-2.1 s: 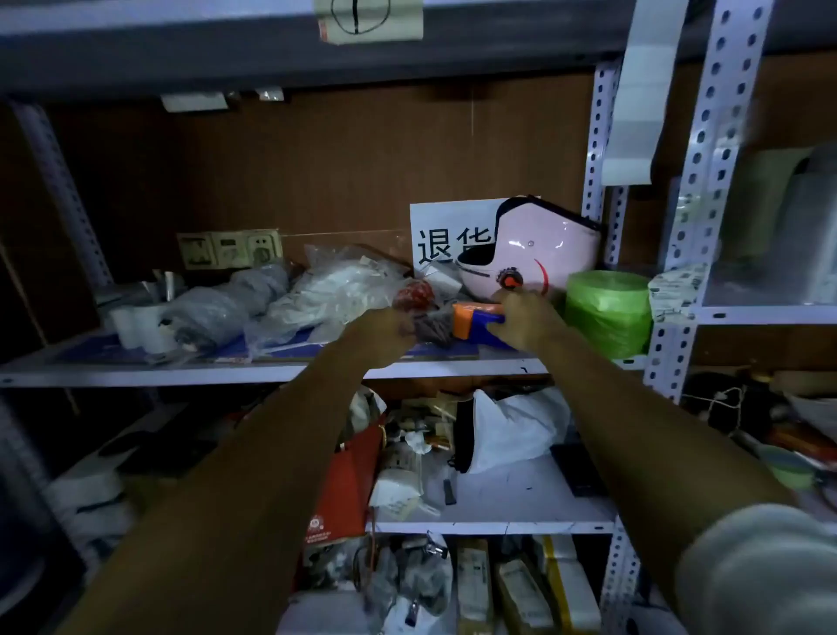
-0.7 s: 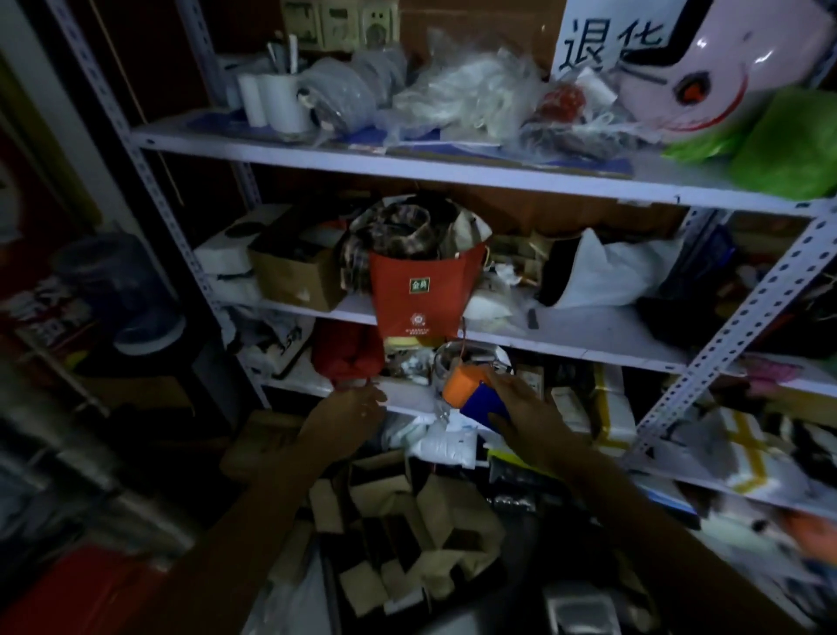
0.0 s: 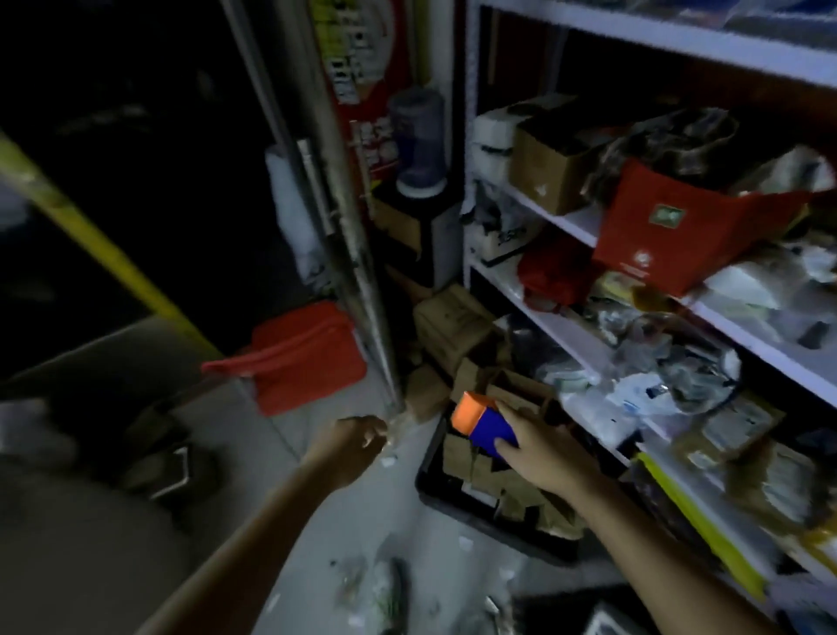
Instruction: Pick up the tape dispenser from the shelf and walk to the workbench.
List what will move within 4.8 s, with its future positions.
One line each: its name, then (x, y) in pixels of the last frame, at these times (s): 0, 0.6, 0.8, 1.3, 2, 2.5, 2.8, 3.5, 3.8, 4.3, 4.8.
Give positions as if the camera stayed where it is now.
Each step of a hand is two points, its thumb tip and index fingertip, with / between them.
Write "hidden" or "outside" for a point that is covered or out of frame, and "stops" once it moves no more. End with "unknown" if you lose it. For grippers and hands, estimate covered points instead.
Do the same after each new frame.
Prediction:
orange and blue tape dispenser: (484, 424) (255, 533) (154, 628) outside outside outside outside hidden hidden hidden hidden
left hand: (380, 435)/(387, 428) outside outside outside unknown
right hand: (496, 435)/(497, 391) (230, 572)/(217, 512) outside/(90, 623) outside outside unknown

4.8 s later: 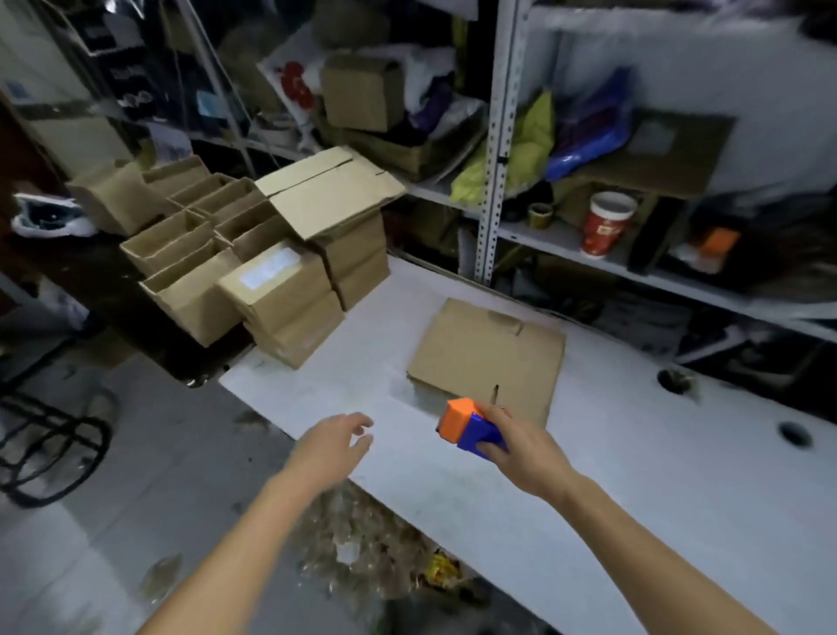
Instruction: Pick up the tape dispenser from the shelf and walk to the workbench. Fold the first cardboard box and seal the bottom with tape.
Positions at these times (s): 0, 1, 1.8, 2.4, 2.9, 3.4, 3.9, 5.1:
orange and blue tape dispenser: (471, 429) (565, 521) (561, 535) stops
small brown cardboard box: (488, 357) (488, 357) (488, 357) (484, 356) (493, 329) (559, 363) (618, 396) (648, 431)
left hand: (371, 430)/(372, 419) (444, 424)/(448, 420) (424, 346)/(425, 335) (440, 343)/(428, 334) (470, 317)/(454, 288) (530, 339)/(530, 292) (591, 355)/(593, 357) (615, 408)/(600, 367)
right hand: (481, 441)/(474, 402) (570, 534)/(570, 492) (541, 419)/(554, 410) (500, 369)/(535, 365) (492, 352)/(561, 318) (575, 377)/(643, 338) (644, 418)/(678, 392) (682, 450)/(751, 438)

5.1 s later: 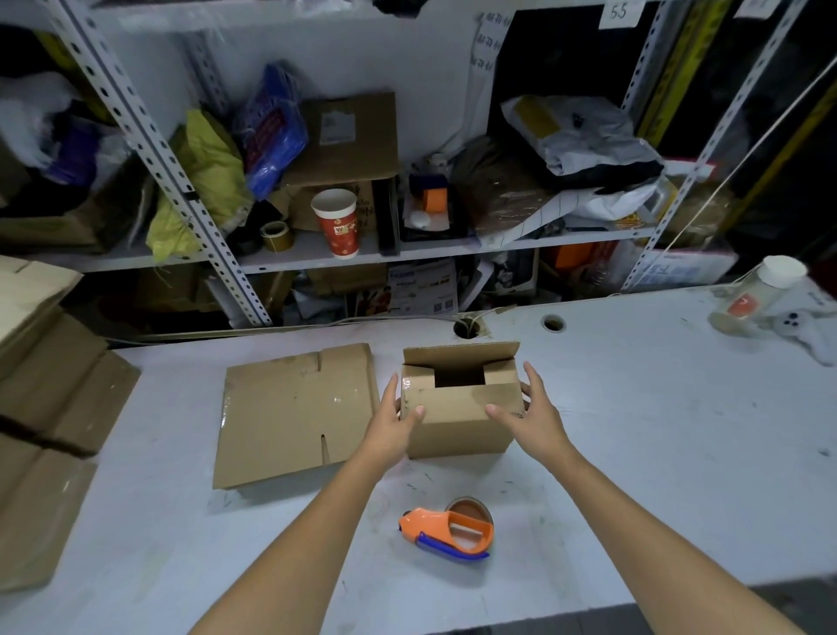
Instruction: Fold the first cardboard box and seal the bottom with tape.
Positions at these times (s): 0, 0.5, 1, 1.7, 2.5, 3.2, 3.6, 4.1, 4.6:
orange and blue tape dispenser: (449, 532) (449, 532) (449, 532) (449, 532) (438, 531) (447, 519) (572, 485) (518, 337) (484, 377)
small brown cardboard box: (460, 402) (462, 407) (460, 405) (460, 409) (462, 409) (463, 410) (461, 410) (472, 415) (473, 424)
left hand: (424, 404)/(396, 369) (427, 400)/(402, 376) (414, 379)/(399, 375) (422, 380)/(401, 376) (419, 383)/(408, 379) (419, 385)/(409, 380) (420, 386)/(410, 378) (432, 392)/(415, 386) (420, 383)/(409, 374)
right hand: (488, 406)/(525, 362) (492, 406)/(517, 365) (497, 393)/(515, 370) (503, 380)/(497, 372) (426, 534)/(451, 484) (445, 537)/(442, 486) (568, 498)/(592, 458) (510, 337)/(510, 319) (477, 376)/(464, 358)

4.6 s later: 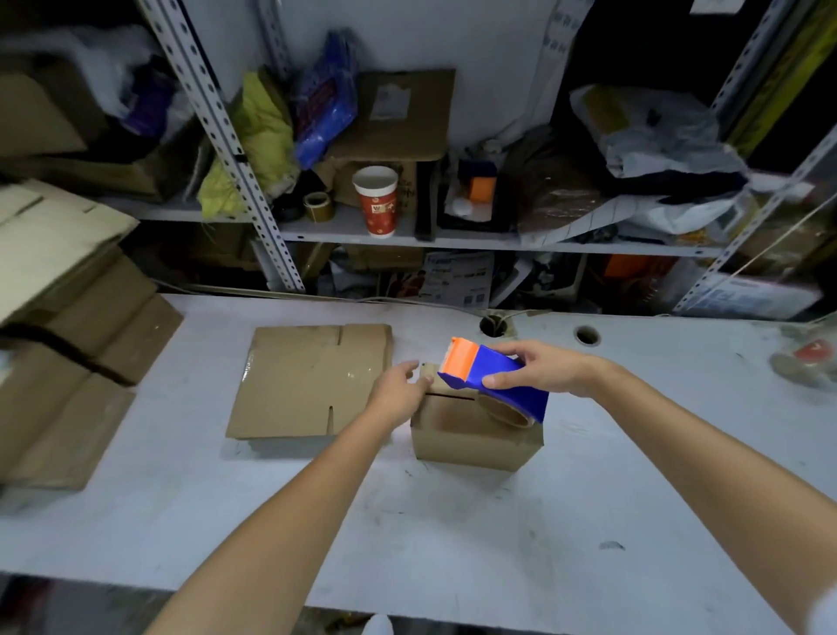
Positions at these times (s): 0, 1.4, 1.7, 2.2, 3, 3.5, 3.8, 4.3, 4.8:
orange and blue tape dispenser: (494, 381) (474, 388) (502, 394) (499, 397) (499, 401) (519, 405) (673, 433) (594, 439) (605, 444)
left hand: (428, 375)/(420, 363) (418, 378)/(424, 377) (382, 377)/(386, 377) (390, 401)/(381, 394) (432, 388)/(433, 400) (435, 397)/(420, 393) (436, 390)/(427, 390) (452, 400)/(447, 397) (479, 399)/(478, 350)
right hand: (482, 379)/(474, 359) (457, 392)/(456, 368) (483, 400)/(483, 370) (481, 405)/(475, 373) (474, 407)/(475, 375) (495, 413)/(496, 388) (645, 440)/(640, 411) (565, 441)/(569, 418) (580, 439)/(593, 424)

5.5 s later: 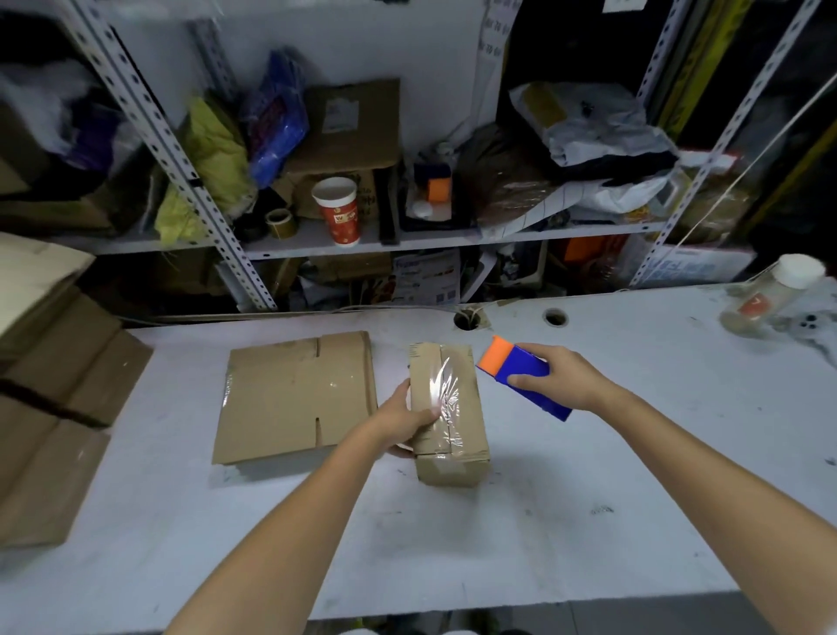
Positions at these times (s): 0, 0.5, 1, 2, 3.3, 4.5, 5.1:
orange and blue tape dispenser: (524, 377) (483, 382) (521, 365) (524, 356) (536, 426) (529, 451) (529, 451)
small brown cardboard box: (449, 414) (452, 423) (452, 423) (451, 405) (449, 414) (443, 366) (427, 359)
left hand: (441, 406)/(421, 379) (443, 365)/(432, 342) (379, 348)/(383, 348) (406, 354)/(388, 369) (430, 377)/(432, 371) (434, 348)/(409, 306) (424, 345)/(415, 325)
right hand: (510, 375)/(518, 342) (473, 388)/(463, 347) (503, 372)/(490, 337) (505, 367)/(504, 341) (538, 444)/(531, 411) (469, 323)/(462, 326) (454, 339)/(457, 327)

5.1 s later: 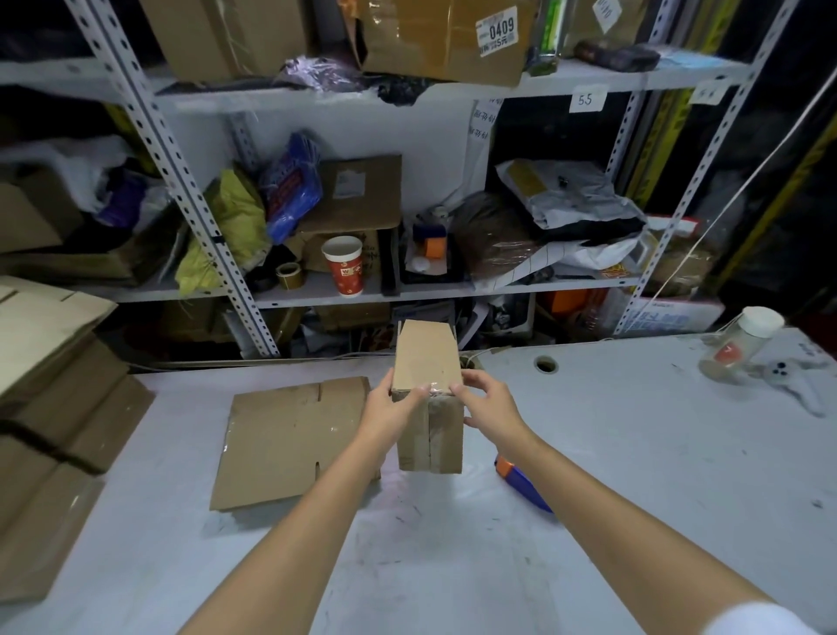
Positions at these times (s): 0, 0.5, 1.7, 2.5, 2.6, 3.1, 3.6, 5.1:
small brown cardboard box: (429, 397) (427, 396) (427, 417) (420, 398) (422, 403) (435, 462) (441, 458) (444, 468)
left hand: (425, 385)/(416, 368) (419, 377)/(412, 366) (433, 381)/(425, 364) (392, 382)/(370, 369) (393, 382)/(371, 356) (425, 414)/(425, 388) (425, 407)/(427, 384) (434, 455)/(411, 423)
right hand: (452, 380)/(454, 370) (455, 375)/(447, 372) (430, 412)/(437, 359) (452, 394)/(484, 367) (446, 396)/(488, 342) (445, 419)/(440, 396) (426, 443)/(430, 406) (522, 481)/(541, 467)

